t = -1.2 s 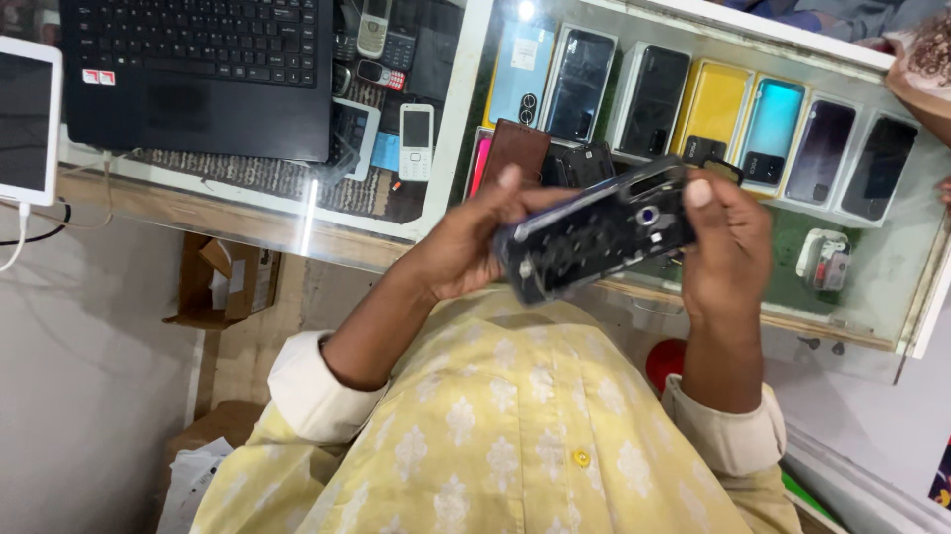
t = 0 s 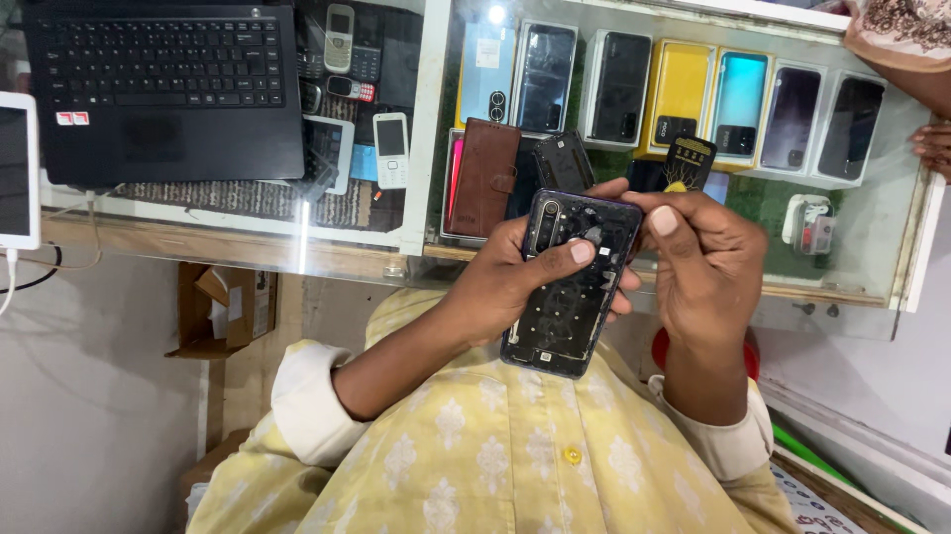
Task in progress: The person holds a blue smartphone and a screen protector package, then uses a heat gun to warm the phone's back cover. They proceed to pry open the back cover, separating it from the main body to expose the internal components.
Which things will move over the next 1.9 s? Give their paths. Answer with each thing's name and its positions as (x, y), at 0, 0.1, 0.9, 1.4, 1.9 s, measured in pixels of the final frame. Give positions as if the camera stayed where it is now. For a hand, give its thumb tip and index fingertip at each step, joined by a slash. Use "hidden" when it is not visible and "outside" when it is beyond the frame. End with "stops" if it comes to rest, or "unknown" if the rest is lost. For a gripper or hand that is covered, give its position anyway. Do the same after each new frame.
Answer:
dark blue smartphone with exposed back: (569, 283) (569, 285) (558, 296) stops
left hand: (587, 245)/(620, 189) (586, 247)/(618, 190) (582, 262)/(598, 202) (574, 252)/(587, 198) (578, 259)/(583, 199)
right hand: (661, 214)/(644, 202) (652, 223)/(640, 203) (630, 233)/(624, 230) (619, 227)/(613, 222) (621, 230)/(613, 229)

